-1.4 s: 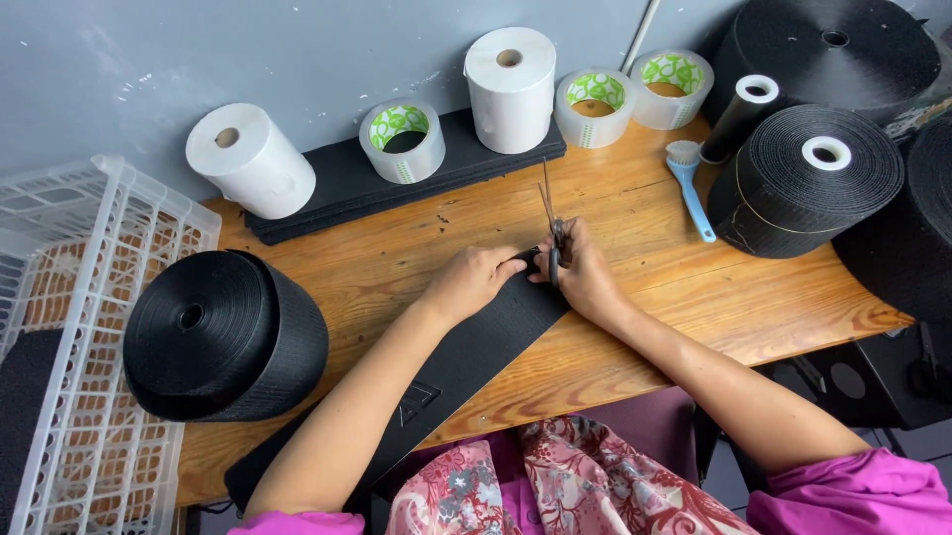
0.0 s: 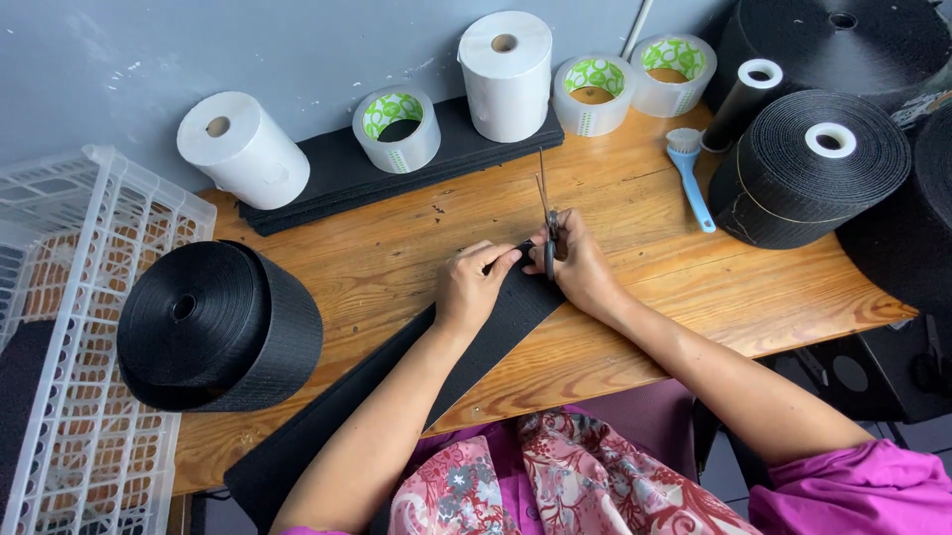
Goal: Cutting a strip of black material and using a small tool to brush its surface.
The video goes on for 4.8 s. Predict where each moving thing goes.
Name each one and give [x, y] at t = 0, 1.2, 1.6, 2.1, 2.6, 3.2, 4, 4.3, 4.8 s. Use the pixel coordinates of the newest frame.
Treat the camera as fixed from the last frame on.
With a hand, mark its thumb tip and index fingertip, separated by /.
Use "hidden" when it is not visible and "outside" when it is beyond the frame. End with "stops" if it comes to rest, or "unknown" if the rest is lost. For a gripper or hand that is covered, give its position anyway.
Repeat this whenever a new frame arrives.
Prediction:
black-handled scissors: [549, 227] [564, 225] [563, 229] [572, 225] [581, 255] [569, 255] [562, 259] stops
right hand: [529, 251]/[542, 234] [546, 258]/[561, 235] [545, 256]/[559, 236] [562, 260]/[575, 244] [585, 298]/[614, 268] [582, 298]/[600, 261] [568, 305]/[591, 269] [563, 306]/[594, 270] [564, 307]/[599, 269]

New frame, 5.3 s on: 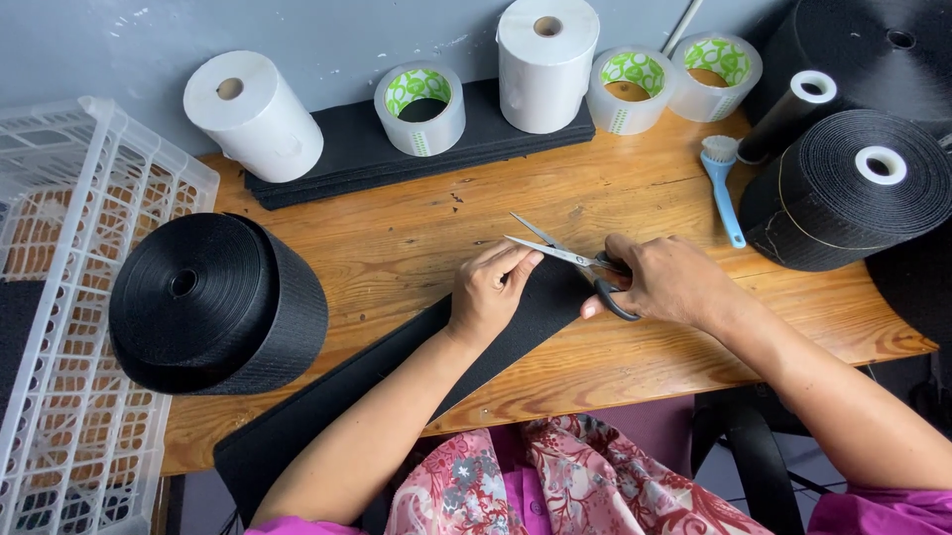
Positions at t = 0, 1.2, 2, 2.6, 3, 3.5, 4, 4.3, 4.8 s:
black-handled scissors: [588, 263] [592, 261] [620, 224] [629, 211] [633, 217] [644, 244] stops
black-and-white template with logo cutout: [416, 377] [402, 379] [404, 377] [409, 369] [414, 363] [442, 356] [416, 322] [407, 263] [440, 217]
left hand: [539, 251]/[542, 253] [538, 252]/[541, 256] [540, 252]/[540, 250] [526, 236]/[530, 235] [513, 207]/[515, 205] [484, 170]/[485, 168] [419, 192]/[401, 236] [367, 117]/[361, 175] [387, 66]/[401, 63]
right hand: [583, 313]/[625, 273] [598, 308]/[638, 270] [624, 270]/[660, 246] [647, 241]/[671, 226] [655, 225]/[663, 203] [535, 185]/[533, 187] [541, 103]/[527, 77] [486, 198]/[456, 168] [469, 195]/[460, 171]

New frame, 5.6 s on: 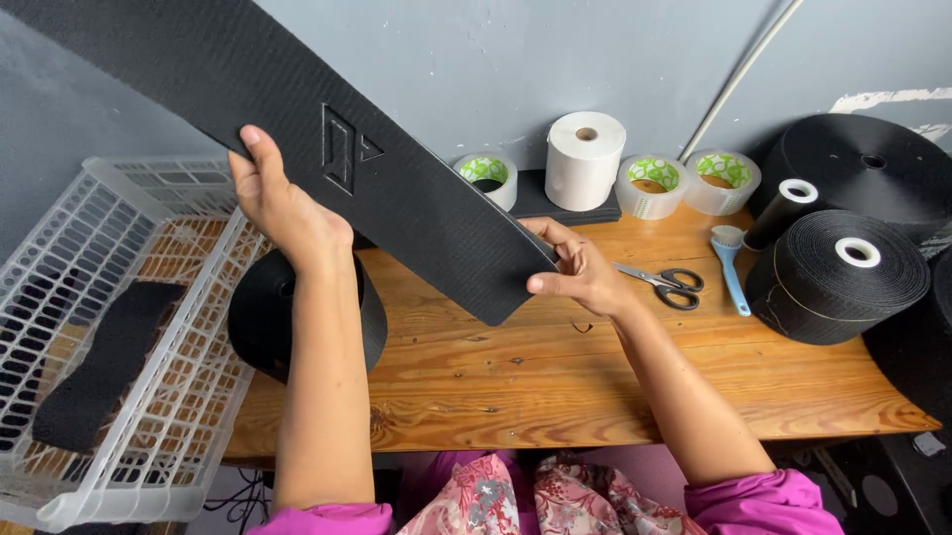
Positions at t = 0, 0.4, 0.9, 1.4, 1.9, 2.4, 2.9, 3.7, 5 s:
black-and-white template with logo cutout: [345, 152] [303, 174] [320, 177] [331, 187] [374, 229] [394, 232] [410, 202] [424, 176] [564, 229]
plain black fabric strip: hidden hidden hidden hidden hidden hidden hidden [478, 272] [584, 333]
left hand: [245, 129]/[233, 116] [231, 200]/[210, 204] [245, 207]/[218, 208] [254, 193]/[228, 183] [264, 177]/[211, 185] [249, 219]/[188, 215] unknown
right hand: [526, 280]/[511, 226] [532, 239]/[524, 229] [537, 229]/[527, 218] [543, 233]/[540, 230] [564, 289]/[550, 272] [595, 244]/[589, 240] [581, 325]/[573, 328] [463, 324]/[439, 291] [575, 315]/[537, 290]

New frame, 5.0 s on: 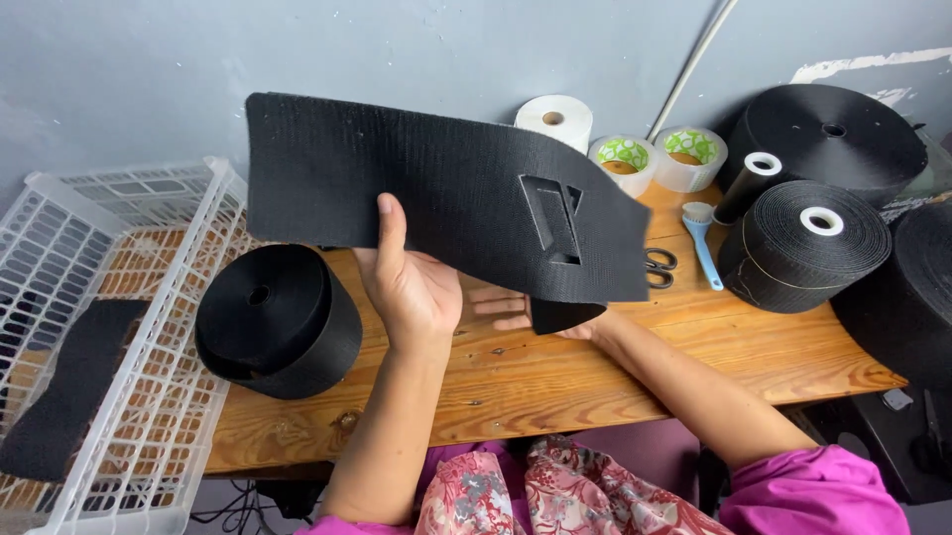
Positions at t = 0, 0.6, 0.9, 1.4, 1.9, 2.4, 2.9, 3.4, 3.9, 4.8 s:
black-and-white template with logo cutout: [521, 211] [462, 256] [487, 261] [496, 220] [524, 250] [503, 243] stops
plain black fabric strip: [562, 315] [573, 216] [542, 198] [485, 165] [498, 176] [548, 211] [517, 244] [556, 252] [576, 277] [506, 318]
left hand: [379, 190]/[359, 177] [367, 252]/[337, 251] [368, 258]/[330, 248] [379, 275]/[333, 247] [409, 297]/[403, 276] [401, 319]/[422, 286] [494, 333]/[516, 307] [519, 280]/[501, 195] [525, 297]/[506, 262] [471, 319]/[472, 294]
right hand: [554, 298]/[516, 274] [587, 242]/[604, 195] [610, 232]/[620, 204] [651, 203]/[671, 201] [670, 199]/[680, 199] [678, 220]/[665, 219] [660, 219]/[647, 212] [689, 187]/[688, 187] [687, 185]/[704, 166] [650, 222]/[650, 207]

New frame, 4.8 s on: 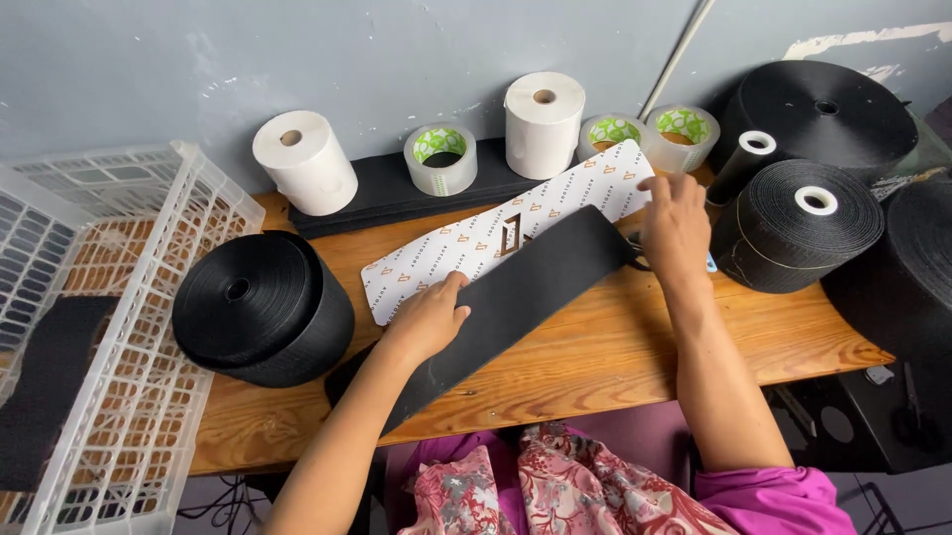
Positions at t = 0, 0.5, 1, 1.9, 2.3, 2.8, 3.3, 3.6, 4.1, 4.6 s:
small blue brush: [710, 263] [669, 214] [606, 198] [480, 285] [498, 260] [506, 245] [497, 267] [488, 325] [498, 361] [520, 369]
plain black fabric strip: [498, 309] [502, 304] [497, 298] [512, 269] [508, 293] [502, 233] [508, 243] [506, 251] stops
left hand: [463, 311]/[463, 285] [475, 312]/[470, 273] [489, 274]/[494, 259] [477, 264]/[493, 251] [481, 311]/[498, 242] [469, 256]/[478, 239] [473, 249]/[486, 241] [466, 248]/[478, 244] stops
right hand: [641, 207]/[642, 191] [678, 228]/[672, 209] [610, 208]/[610, 187] [474, 295]/[481, 272] [498, 275]/[500, 245] [503, 261]/[511, 230] [493, 281]/[491, 256] [485, 330]/[477, 308] [499, 373]/[481, 351] [519, 385]/[514, 362]

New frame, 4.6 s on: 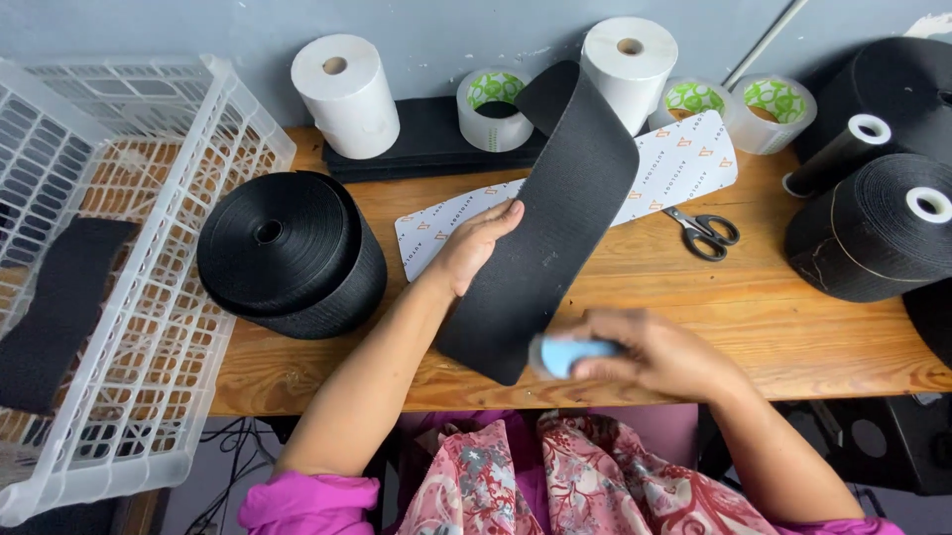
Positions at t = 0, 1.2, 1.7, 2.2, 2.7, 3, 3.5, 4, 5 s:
small blue brush: [571, 354] [535, 323] [529, 331] [541, 317] [559, 273] [519, 344] [531, 296] [526, 271] [553, 321]
plain black fabric strip: [556, 220] [547, 218] [547, 217] [546, 218] [549, 214] [549, 223] [552, 218] [556, 232] [539, 250]
left hand: [516, 206]/[523, 200] [501, 199]/[515, 189] [499, 197]/[517, 179] [503, 197]/[524, 178] [497, 202]/[518, 189] [506, 203]/[525, 190] [506, 206]/[524, 196] [518, 213]/[540, 206] [498, 219]/[523, 203]
right hand: [568, 370]/[563, 345] [546, 319]/[529, 304] [540, 331]/[527, 313] [552, 322]/[537, 302] [561, 293]/[550, 262] [532, 338]/[516, 323] [541, 310]/[528, 291] [542, 285]/[536, 270] [557, 333]/[564, 319]

